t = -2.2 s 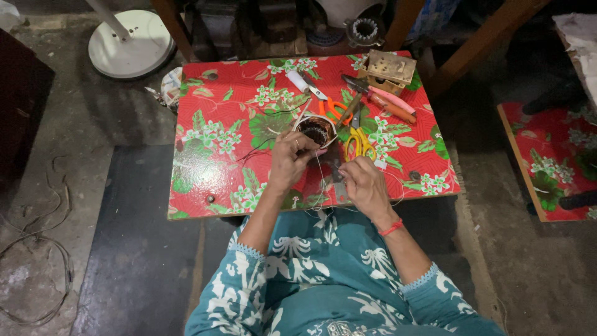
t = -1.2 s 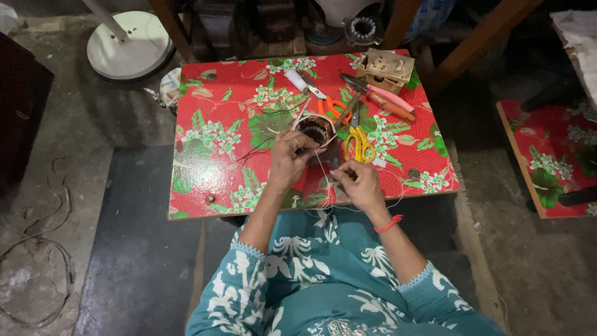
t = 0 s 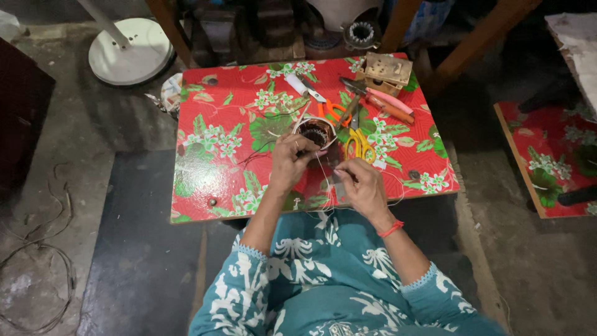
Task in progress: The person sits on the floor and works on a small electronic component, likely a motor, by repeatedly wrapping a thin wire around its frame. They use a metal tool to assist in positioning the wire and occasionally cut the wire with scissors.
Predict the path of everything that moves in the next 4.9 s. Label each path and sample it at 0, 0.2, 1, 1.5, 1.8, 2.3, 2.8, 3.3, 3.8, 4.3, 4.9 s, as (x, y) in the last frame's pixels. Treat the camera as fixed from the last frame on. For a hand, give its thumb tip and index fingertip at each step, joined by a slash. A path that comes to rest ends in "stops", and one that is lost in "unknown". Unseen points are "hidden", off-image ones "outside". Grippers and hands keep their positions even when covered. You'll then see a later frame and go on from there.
thin white binding thread: (326, 180) (327, 180) (328, 180) (325, 180) (326, 178) (327, 179) (331, 182) (330, 184) (330, 183) (333, 185) (342, 178)
right hand: (339, 171)/(340, 168) (337, 171)/(339, 169) (334, 171)/(334, 168) (330, 168)/(332, 165) (323, 164)/(332, 158) (329, 153)/(338, 147) (321, 144)/(318, 138) (315, 134)/(318, 143) (314, 133)/(321, 145) (333, 134)/(320, 121) (479, 124)/(510, 100)

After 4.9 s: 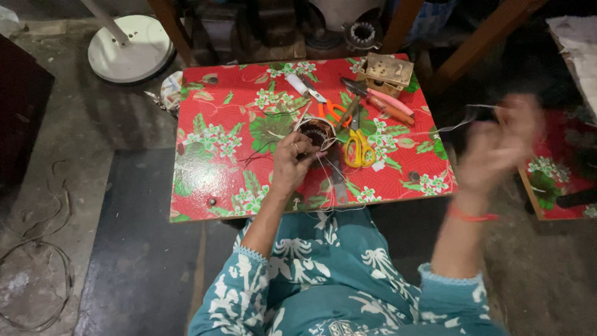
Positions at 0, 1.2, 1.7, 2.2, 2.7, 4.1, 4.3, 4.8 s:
thin white binding thread: (343, 177) (334, 171) (361, 166) (385, 167) (344, 161) (329, 156) (339, 156) (372, 150)
right hand: (483, 124)/(515, 100) (333, 177)/(332, 160) (470, 168)/(461, 145) (555, 117)/(545, 93) (364, 160)/(367, 144) (337, 161)/(343, 153) (349, 167)/(354, 161) (440, 139)/(442, 136)

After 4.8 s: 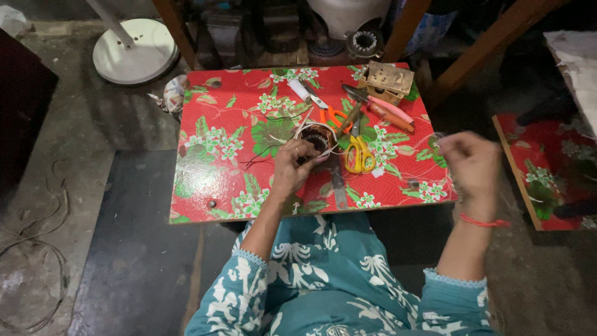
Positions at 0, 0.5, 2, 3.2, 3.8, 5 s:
thin white binding thread: (373, 155) (333, 159) (333, 154) (339, 156) stops
left hand: (324, 161)/(315, 156) (323, 161)/(316, 155) (323, 161)/(325, 153) (324, 160)/(325, 155) stops
right hand: (441, 145)/(442, 143) (333, 164)/(342, 156) (333, 138)/(338, 148) (338, 144)/(342, 148) (337, 148)/(341, 154) (351, 153)/(345, 156)

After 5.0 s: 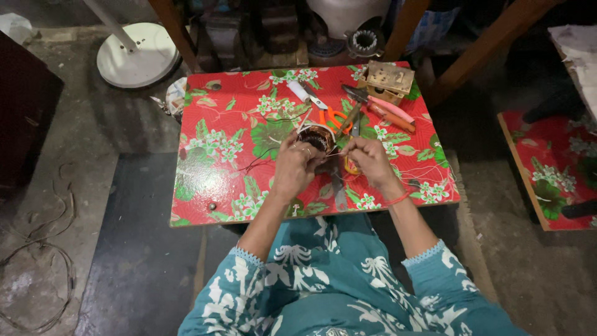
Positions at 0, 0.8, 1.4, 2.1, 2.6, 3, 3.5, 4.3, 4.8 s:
thin white binding thread: (336, 154) (330, 157) (330, 158) (332, 156) (324, 160) (324, 158) (319, 155) (318, 160) (320, 169)
right hand: (349, 153)/(342, 156) (331, 144)/(338, 151) (331, 144)/(339, 153) (331, 144)/(336, 152) (329, 151)/(334, 161) (329, 151)/(335, 161) (327, 146)/(328, 154) (319, 162)/(324, 163) (314, 171)/(320, 173)

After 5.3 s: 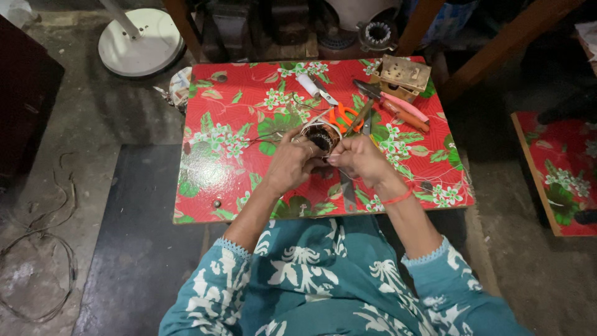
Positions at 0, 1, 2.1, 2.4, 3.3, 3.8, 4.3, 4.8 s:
thin white binding thread: (328, 159) (334, 158) (337, 163) (339, 166) (341, 150) (331, 155) (329, 148) (339, 154)
left hand: (320, 166)/(322, 157) (321, 166)/(324, 159) (327, 160)/(325, 154) (327, 159)/(326, 153) stops
right hand: (331, 161)/(334, 161) (331, 161)/(338, 161) (333, 144)/(338, 153) (332, 144)/(338, 153) (356, 138)/(354, 142) (333, 162)/(331, 146) (336, 160)/(332, 150) (341, 164)/(347, 153)

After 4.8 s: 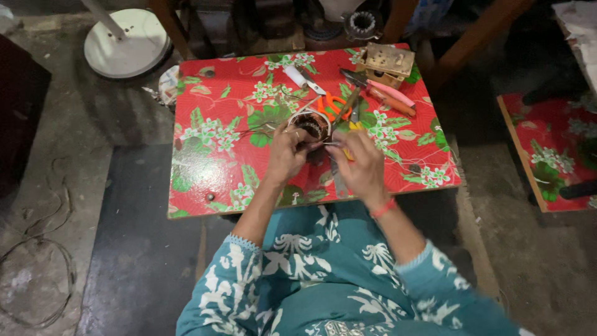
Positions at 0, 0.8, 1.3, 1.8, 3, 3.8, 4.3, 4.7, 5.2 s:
thin white binding thread: (328, 144) (324, 174) (323, 177) (325, 174) (322, 169) (322, 169) (324, 171) stops
right hand: (331, 152)/(336, 141) (364, 185)/(373, 184) (384, 146)/(391, 142) (397, 139)/(403, 141) (362, 159)/(359, 153) (365, 151)/(360, 141) (368, 145)/(368, 140) (381, 159)/(381, 152) (403, 167)/(400, 159)

